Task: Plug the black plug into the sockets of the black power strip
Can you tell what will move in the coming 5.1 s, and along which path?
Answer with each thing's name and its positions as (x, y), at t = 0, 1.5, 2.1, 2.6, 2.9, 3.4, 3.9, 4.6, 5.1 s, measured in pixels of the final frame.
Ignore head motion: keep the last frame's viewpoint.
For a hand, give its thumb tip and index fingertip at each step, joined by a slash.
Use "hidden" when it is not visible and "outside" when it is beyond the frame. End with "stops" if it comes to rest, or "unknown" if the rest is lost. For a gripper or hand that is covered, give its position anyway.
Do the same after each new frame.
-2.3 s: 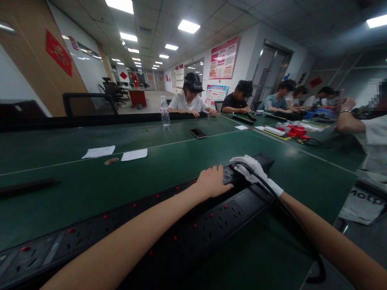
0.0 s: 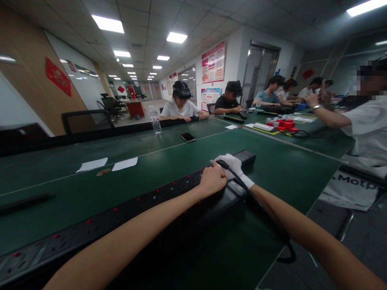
black plug with cord: (218, 164) (217, 167) (216, 167) (216, 166) (216, 167) (216, 168) (243, 143) (203, 169) (202, 172)
long black power strip: (154, 199) (140, 209) (140, 208) (140, 208) (140, 209) (140, 210) (141, 208) (122, 215) (122, 215)
left hand: (227, 179)/(222, 177) (212, 184)/(204, 170) (213, 183)/(211, 163) (213, 183)/(210, 163) (212, 184)/(211, 163) (213, 183)/(210, 163) (213, 185)/(205, 161) (202, 188)/(197, 168) (203, 187)/(198, 169)
right hand: (214, 161)/(216, 161) (216, 162)/(216, 163) (216, 162)/(216, 163) (216, 162)/(216, 163) (215, 162)/(216, 162) (215, 162)/(216, 163) (246, 133)/(237, 136) (202, 162)/(203, 168) (202, 166)/(203, 166)

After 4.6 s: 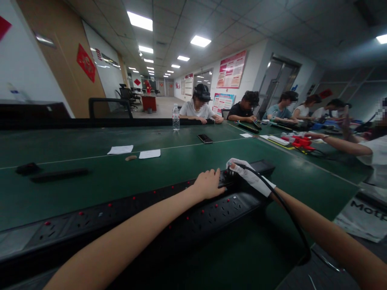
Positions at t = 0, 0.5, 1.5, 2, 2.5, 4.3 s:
black plug with cord: (230, 171) (228, 174) (228, 176) (232, 176) hidden (238, 235)
long black power strip: (154, 200) (154, 199) (157, 200) (157, 201) (149, 188) outside
left hand: (227, 188)/(221, 169) (228, 188)/(224, 170) (227, 188)/(223, 171) (173, 211)/(171, 182) (139, 208)/(139, 174) outside
right hand: (232, 165)/(229, 170) (231, 168)/(229, 169) (229, 176)/(226, 170) (234, 184)/(226, 172) unknown

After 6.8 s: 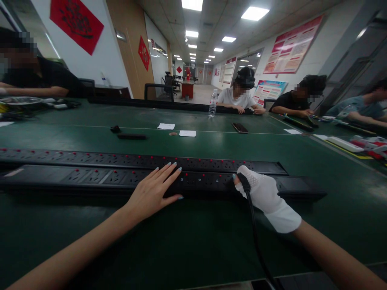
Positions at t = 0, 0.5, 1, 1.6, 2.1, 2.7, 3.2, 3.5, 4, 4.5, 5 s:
black plug with cord: (235, 183) (238, 182) (236, 184) (251, 191) (258, 186) (266, 186) stops
long black power strip: (169, 182) (169, 181) (170, 181) (181, 193) (190, 193) (198, 192) stops
left hand: (181, 195)/(181, 168) (181, 195)/(181, 168) (179, 196)/(180, 169) (197, 204)/(194, 175) (215, 204)/(203, 178) (213, 204)/(214, 184) stops
right hand: (237, 178)/(240, 179) (240, 180)/(246, 180) (239, 181)/(244, 184) (256, 189)/(260, 191) (265, 186)/(270, 190) (270, 184)/(268, 182) (271, 185)/(268, 180) (271, 183)/(269, 180) stops

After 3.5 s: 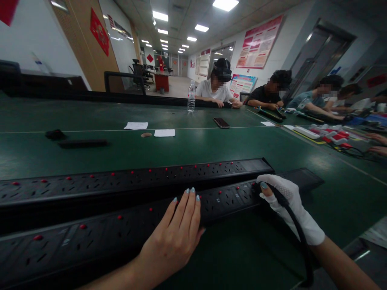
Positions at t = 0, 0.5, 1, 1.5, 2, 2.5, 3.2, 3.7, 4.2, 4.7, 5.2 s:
black plug with cord: (258, 190) (259, 189) (259, 189) (259, 190) (259, 189) (259, 188) (245, 194) (242, 194) stops
right hand: (262, 186)/(259, 181) (263, 186)/(261, 181) (265, 187)/(261, 182) (263, 187)/(261, 182) (263, 186)/(261, 182) (263, 187)/(261, 182) (258, 182)/(250, 184) (246, 192)/(243, 187) stops

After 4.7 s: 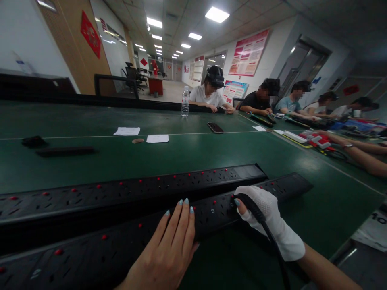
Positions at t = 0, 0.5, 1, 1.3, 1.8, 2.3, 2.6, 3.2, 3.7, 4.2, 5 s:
left hand: (197, 242)/(196, 213) (195, 241)/(195, 212) (197, 241)/(197, 213) (198, 239)/(201, 209) (222, 230)/(220, 198) stops

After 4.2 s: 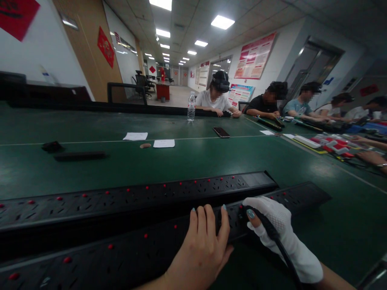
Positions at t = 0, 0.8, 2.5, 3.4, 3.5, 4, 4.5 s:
black plug with cord: (245, 213) (245, 212) (299, 198) (226, 218) stops
long black power strip: (178, 242) (178, 242) (178, 239) (152, 249) (151, 248) (152, 251) (151, 253)
left hand: (232, 242)/(226, 209) (231, 241)/(226, 210) (232, 238)/(221, 206) (230, 239)/(218, 208) stops
right hand: (251, 213)/(247, 204) (251, 212)/(247, 206) (269, 196)/(262, 181) (230, 216)/(228, 210) (231, 217)/(229, 212) stops

